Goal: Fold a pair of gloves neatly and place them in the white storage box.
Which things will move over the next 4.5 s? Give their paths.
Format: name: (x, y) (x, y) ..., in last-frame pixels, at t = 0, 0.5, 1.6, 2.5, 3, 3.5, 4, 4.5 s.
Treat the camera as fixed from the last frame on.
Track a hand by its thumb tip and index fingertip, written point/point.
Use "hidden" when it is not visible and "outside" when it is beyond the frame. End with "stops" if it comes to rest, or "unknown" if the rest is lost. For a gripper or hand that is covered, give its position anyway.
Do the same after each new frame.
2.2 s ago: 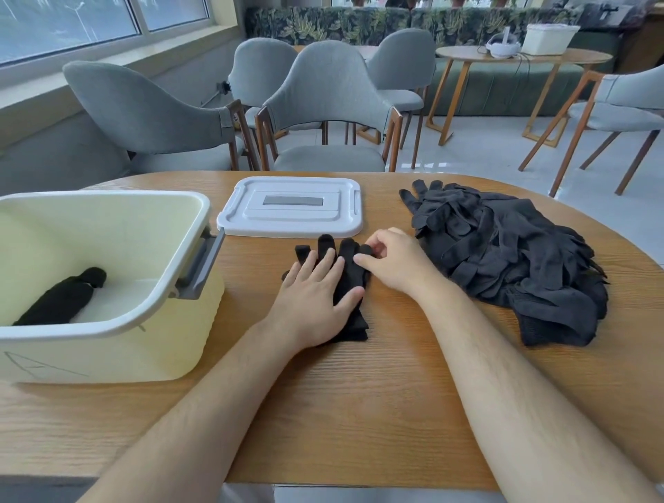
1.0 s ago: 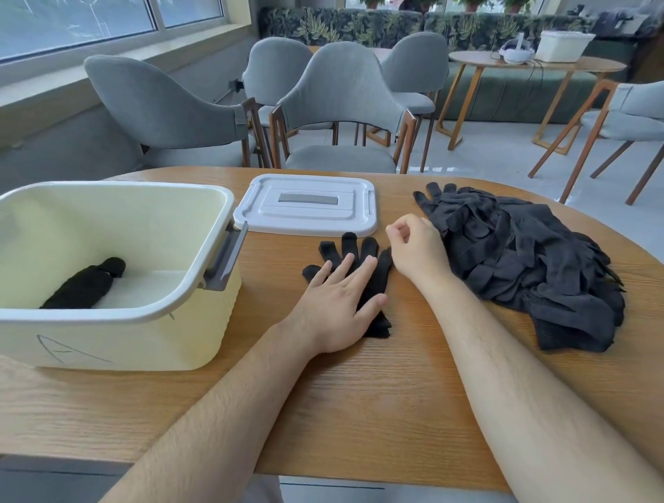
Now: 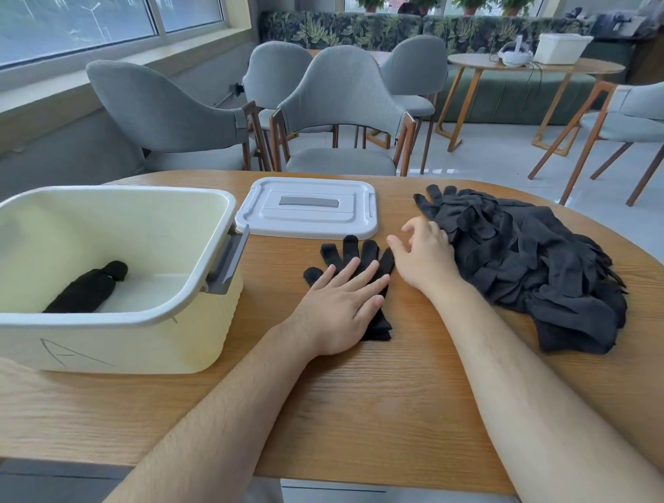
left hand: (379, 293)/(387, 270) (351, 279)/(343, 252) (354, 309)/(352, 287) (345, 308)/(348, 288) (348, 292)/(346, 281) (345, 296)/(344, 282) (360, 309)/(351, 285) (347, 297)/(353, 278)
right hand: (386, 236)/(403, 228) (361, 239)/(354, 224) (371, 292)/(366, 276) (367, 297)/(363, 289) (364, 283)/(365, 289) (368, 294)/(362, 279) (368, 271)/(371, 280) (378, 292)/(371, 265)

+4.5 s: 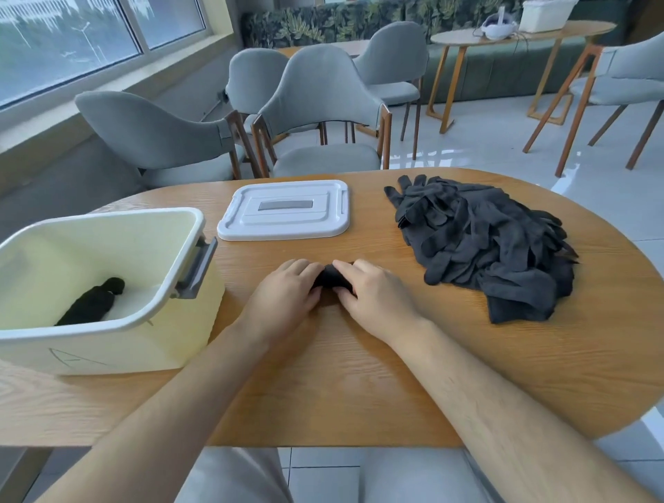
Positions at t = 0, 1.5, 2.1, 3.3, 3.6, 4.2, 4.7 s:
pair of black gloves: (331, 277) (118, 298) (119, 307) (125, 295) stops
black glove: hidden hidden hidden hidden hidden (434, 204) (369, 209)
left hand: (314, 290)/(319, 273) (83, 305)/(88, 290) (92, 319)/(86, 313) (346, 237)/(342, 250) (347, 262)/(352, 261) (339, 256)/(345, 259) (301, 223)/(318, 225)
right hand: (340, 283)/(333, 259) (124, 284)/(127, 289) (111, 309)/(117, 306) (357, 244)/(360, 259) (357, 262)/(355, 273) (428, 202)/(421, 200) (372, 196)/(363, 196)

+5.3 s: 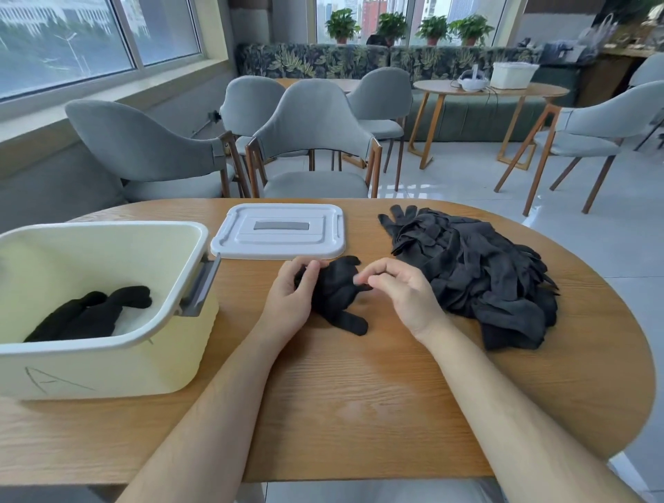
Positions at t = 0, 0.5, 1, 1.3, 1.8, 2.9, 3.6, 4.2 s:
black glove: (336, 290) (326, 252) (314, 313) (326, 312) (337, 304) stops
black glove: hidden hidden hidden hidden hidden (406, 243) (410, 245) (350, 258)
left hand: (316, 263)/(327, 265) (333, 282)/(330, 261) (316, 322)/(322, 319) (318, 316)/(317, 287) (390, 254)/(395, 236) (392, 209)/(403, 224) (379, 259)/(391, 237) (325, 266)/(324, 241)
right hand: (370, 280)/(362, 285) (326, 256)/(317, 255) (324, 290)/(320, 267) (343, 294)/(332, 281) (402, 268)/(403, 247) (418, 262)/(418, 242) (451, 246)/(449, 229) (350, 255)/(347, 243)

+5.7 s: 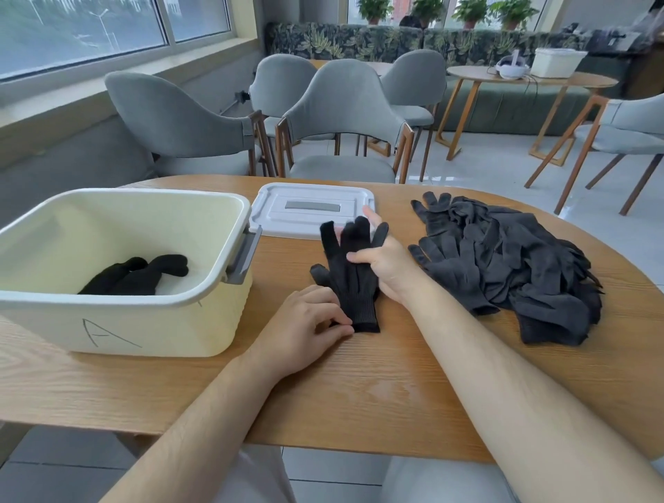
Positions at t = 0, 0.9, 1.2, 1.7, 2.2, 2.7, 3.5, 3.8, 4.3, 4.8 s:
black glove: (351, 270) (345, 284) (349, 293) (353, 302) (355, 302) (349, 296) (352, 292) (353, 292) (352, 289) (354, 294)
left hand: (355, 329)/(351, 326) (323, 265)/(318, 248) (339, 264)/(341, 250) (347, 278)/(362, 256) (357, 262)/(355, 238) (352, 318)/(336, 276) (351, 339)/(347, 313) (342, 314)/(346, 300) (340, 298)/(345, 291) (342, 305)/(346, 286)
right hand: (347, 262)/(359, 216) (338, 302)/(347, 267) (332, 312)/(341, 273) (365, 285)/(365, 255) (366, 279)/(374, 252) (358, 293)/(355, 260) (365, 334)/(357, 313) (370, 311)/(365, 300) (364, 295)/(360, 294) (364, 298)/(360, 295)

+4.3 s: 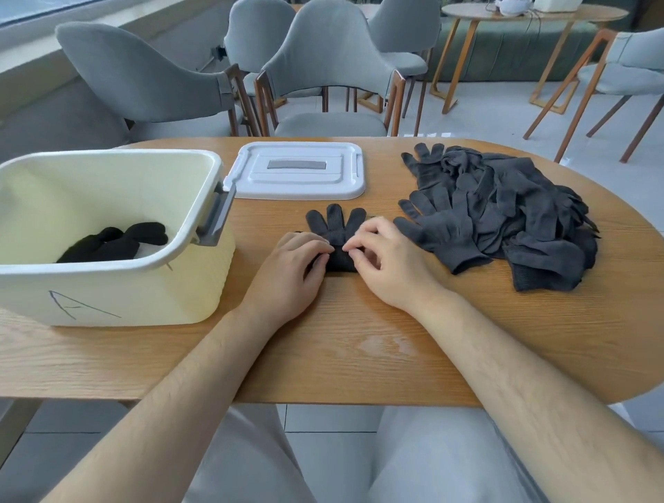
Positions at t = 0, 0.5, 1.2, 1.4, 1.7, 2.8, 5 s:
black glove: (338, 261) (340, 260) (341, 254) (343, 254) (342, 255) (307, 137) (143, 247)
black glove: (338, 247) (340, 252) (341, 251) (343, 252) (342, 254) (307, 137) (143, 247)
left hand: (326, 257)/(332, 250) (328, 263)/(331, 244) (330, 259)/(331, 243) (330, 249)/(332, 230) (339, 261)/(335, 242) (267, 132)/(297, 113) (132, 149)/(142, 161)
right hand: (351, 253)/(347, 252) (351, 255)/(347, 253) (354, 260)/(350, 241) (357, 247)/(357, 235) (353, 235)/(354, 240) (317, 130)/(327, 104) (144, 131)/(174, 158)

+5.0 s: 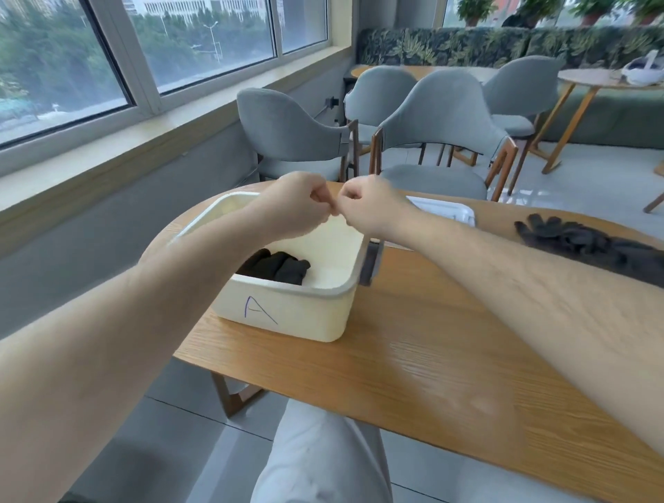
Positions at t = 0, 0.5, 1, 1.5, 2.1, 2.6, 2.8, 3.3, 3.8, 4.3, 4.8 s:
black glove: hidden hidden (586, 311) (530, 284) (495, 307) (518, 316) (518, 316) (518, 316) (518, 316) (489, 320) (484, 337)
black glove: hidden hidden hidden hidden hidden (611, 308) (621, 293) (575, 273) (497, 280) (482, 232) (458, 302)
left hand: (323, 206)/(329, 216) (479, 265)/(484, 273) (483, 285)/(493, 290) (510, 296)/(506, 281) (439, 290)/(436, 263) (513, 295)/(510, 291) (541, 295)/(541, 291) (597, 293)/(594, 263) (500, 278)/(505, 277) (468, 310)/(430, 281) (455, 340)/(426, 307)
right hand: (333, 195)/(343, 214) (491, 261)/(492, 280) (514, 296)/(516, 280) (512, 281)/(506, 262) (443, 327)/(442, 307) (584, 299)/(577, 293) (604, 280)/(592, 280) (608, 252)/(588, 238) (519, 271)/(513, 271) (515, 228)/(511, 223) (473, 329)/(467, 321)

